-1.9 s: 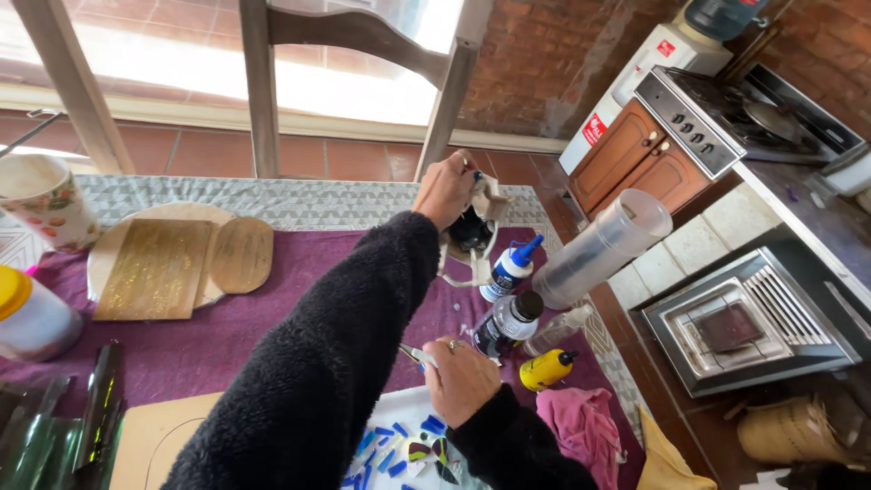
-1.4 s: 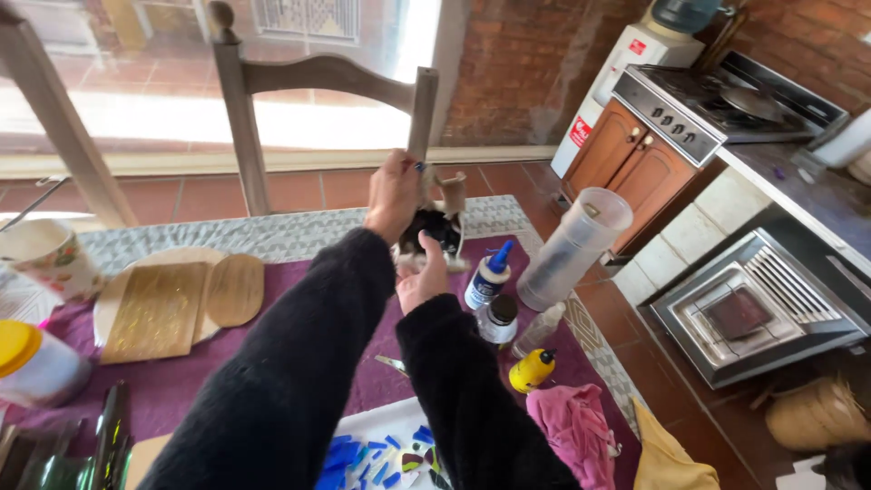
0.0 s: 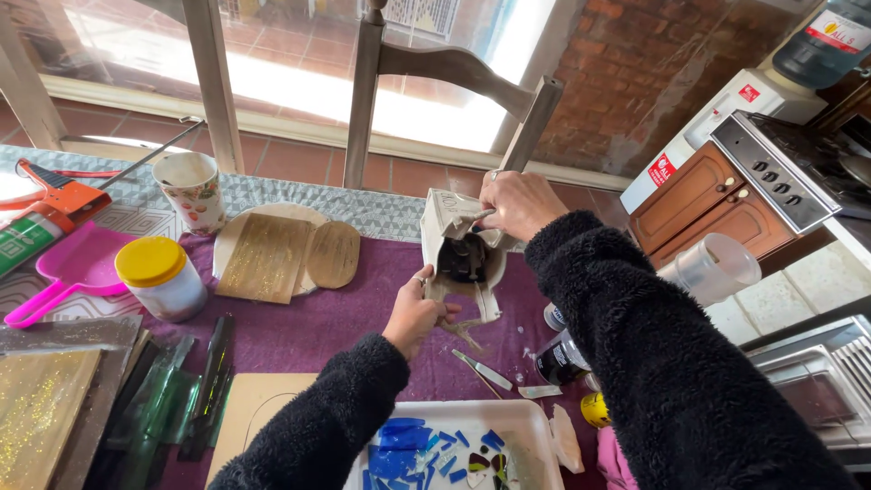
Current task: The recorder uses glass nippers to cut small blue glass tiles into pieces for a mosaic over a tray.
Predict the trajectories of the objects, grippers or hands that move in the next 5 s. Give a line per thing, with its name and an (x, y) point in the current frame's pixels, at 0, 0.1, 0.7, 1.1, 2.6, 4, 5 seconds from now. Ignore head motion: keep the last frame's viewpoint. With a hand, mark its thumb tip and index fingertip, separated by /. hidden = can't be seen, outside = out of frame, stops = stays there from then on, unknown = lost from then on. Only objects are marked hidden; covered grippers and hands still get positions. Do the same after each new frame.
beige canvas tool bag: (460, 248) (460, 248) (453, 245) (459, 246) (476, 226) (487, 219) (493, 300)
left hand: (443, 308)/(431, 266) (440, 313)/(431, 269) (426, 291)/(427, 259) (452, 270)/(437, 253) (460, 227)/(444, 225) (452, 212)/(481, 188) (528, 259)/(528, 247)
right hand: (481, 224)/(488, 211) (476, 224)/(490, 209) (463, 213)/(477, 205) (472, 219)/(484, 213) (524, 194)/(533, 205) (519, 210)/(532, 212) (513, 323)/(510, 302)

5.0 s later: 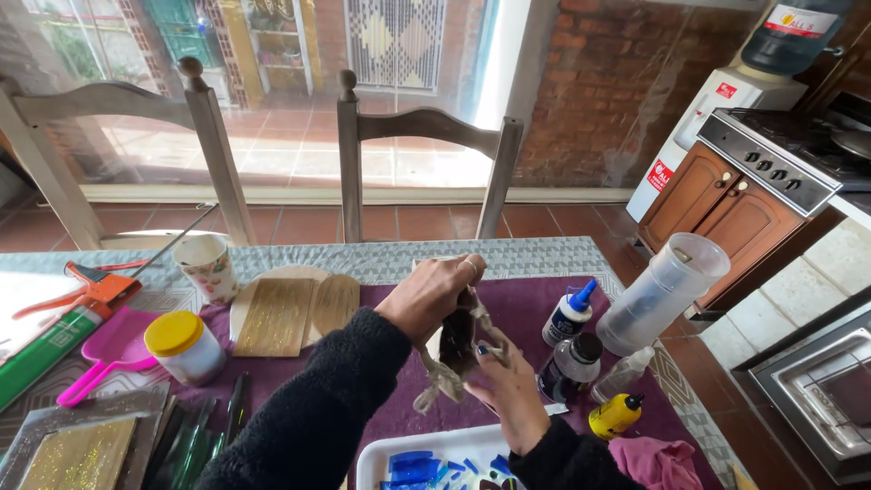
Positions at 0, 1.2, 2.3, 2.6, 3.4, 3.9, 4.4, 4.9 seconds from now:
beige canvas tool bag: (459, 329) (454, 329) (477, 329) (483, 332) (479, 326) (475, 332) (479, 337) (479, 327)
left hand: (474, 287)/(471, 277) (433, 288)/(435, 274) (487, 279)/(491, 271) (506, 293)/(514, 280) (487, 289)/(498, 295) (482, 285)/(502, 289) (473, 283)/(498, 284) (486, 275)/(496, 273)
right hand: (486, 348)/(485, 329) (496, 329)/(489, 334) (497, 435)/(495, 406) (485, 384)/(483, 366) (470, 344)/(476, 341) (473, 335)/(475, 332) (547, 405)/(532, 367) (550, 417)/(533, 386)

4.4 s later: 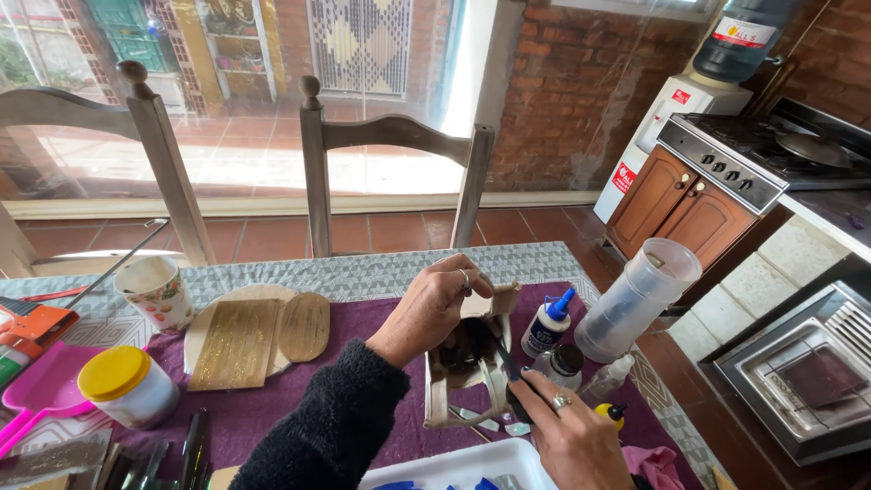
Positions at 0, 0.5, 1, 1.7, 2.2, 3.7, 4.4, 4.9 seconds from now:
beige canvas tool bag: (467, 351) (465, 341) (460, 336) (477, 286) (473, 283) (452, 217) (442, 318) (442, 318)
slim black-handled tool: (509, 374) (497, 380) hidden hidden hidden (449, 247) hidden hidden
blue-handled pliers: hidden hidden hidden hidden hidden (600, 354) outside outside
left hand: (460, 292)/(486, 294) (473, 285)/(484, 282) (469, 280)/(491, 278) (454, 266)/(477, 257) (450, 247)/(471, 237) (441, 169)/(458, 158) (448, 411)/(470, 405) outside
right hand: (536, 417)/(521, 379) (540, 432)/(522, 401) (465, 361)/(484, 343) (427, 300)/(429, 291) (435, 289)/(433, 279) (654, 293)/(641, 286) outside outside

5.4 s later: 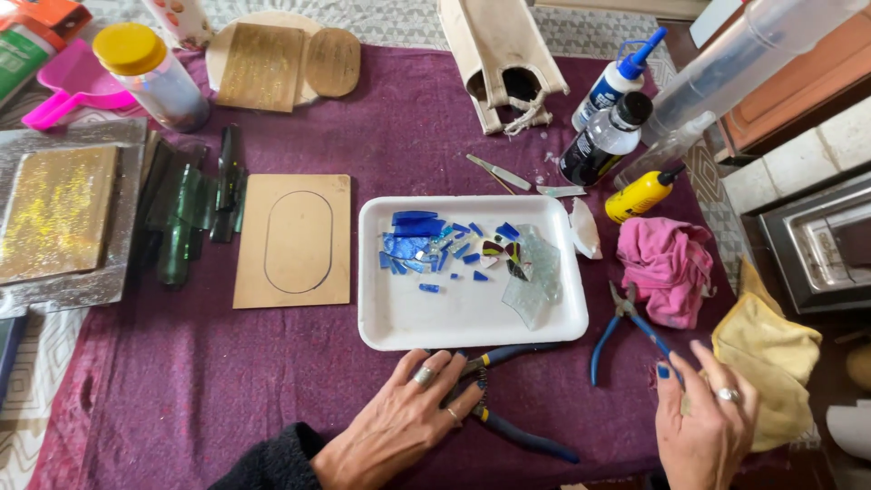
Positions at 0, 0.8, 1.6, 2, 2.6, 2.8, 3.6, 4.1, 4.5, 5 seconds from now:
glass nippers with dark and yellow handles: (490, 392) (494, 410) (579, 258) (565, 191) (544, 232) (532, 230) (508, 264) (504, 268) (493, 271) (490, 273)
small blue glass piece: (429, 287) (429, 287) (424, 286) (421, 286) (419, 272) (413, 263) (399, 243) (397, 246) (399, 246) (402, 251)
left hand: (449, 416)/(476, 380) (474, 460)/(517, 435) (427, 278)/(457, 254) (420, 295)/(419, 288) (408, 278)/(414, 263) (398, 264)/(407, 254) (367, 242)/(379, 236) (370, 246)/(380, 231) (373, 250)/(382, 244) (379, 256)/(386, 242)
right hand: (671, 369)/(680, 352) (522, 433)/(531, 356) (596, 283)/(616, 270) (555, 239)/(560, 237) (536, 248)/(545, 226) (529, 255)/(536, 232) (526, 278)/(530, 255) (523, 282)/(523, 257) (511, 284)/(515, 257) (501, 287)/(509, 259)

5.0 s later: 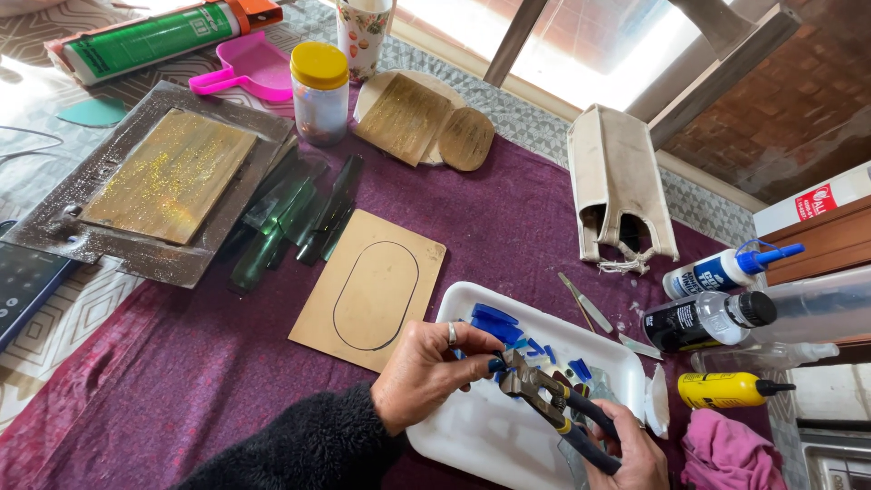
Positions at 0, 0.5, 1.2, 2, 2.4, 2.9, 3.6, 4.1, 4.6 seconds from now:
left hand: (494, 365)/(503, 351) (493, 368)/(501, 353) (489, 366)/(497, 356) (482, 355)/(482, 348) (489, 360)/(489, 353) (490, 363)/(492, 356) (484, 356)/(485, 347) (484, 357)/(485, 349) (490, 367)/(494, 356)

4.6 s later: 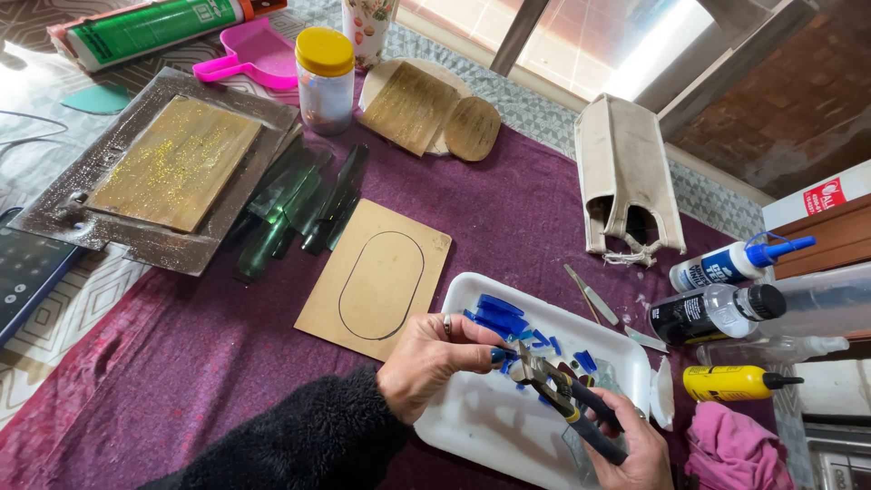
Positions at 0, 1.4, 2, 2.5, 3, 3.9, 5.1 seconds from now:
glass nippers with dark and yellow handles: (562, 393) (578, 385) (580, 384) (580, 384) (581, 384) (594, 382) (589, 380)
small blue glass piece: (508, 353) (496, 344) (498, 344) (505, 352) (505, 354) (484, 319) (409, 265)
left hand: (496, 358)/(499, 347) (500, 354)/(488, 331) (497, 353)/(498, 308) (500, 359)/(500, 329) (502, 358)/(503, 329) (480, 319)/(503, 325) (399, 269)/(409, 260)
right hand: (580, 430)/(592, 392) (595, 424)/(608, 391) (595, 425)/(609, 391) (597, 424)/(612, 391) (597, 425)/(611, 391) (603, 423)/(618, 390) (597, 412)/(614, 382)

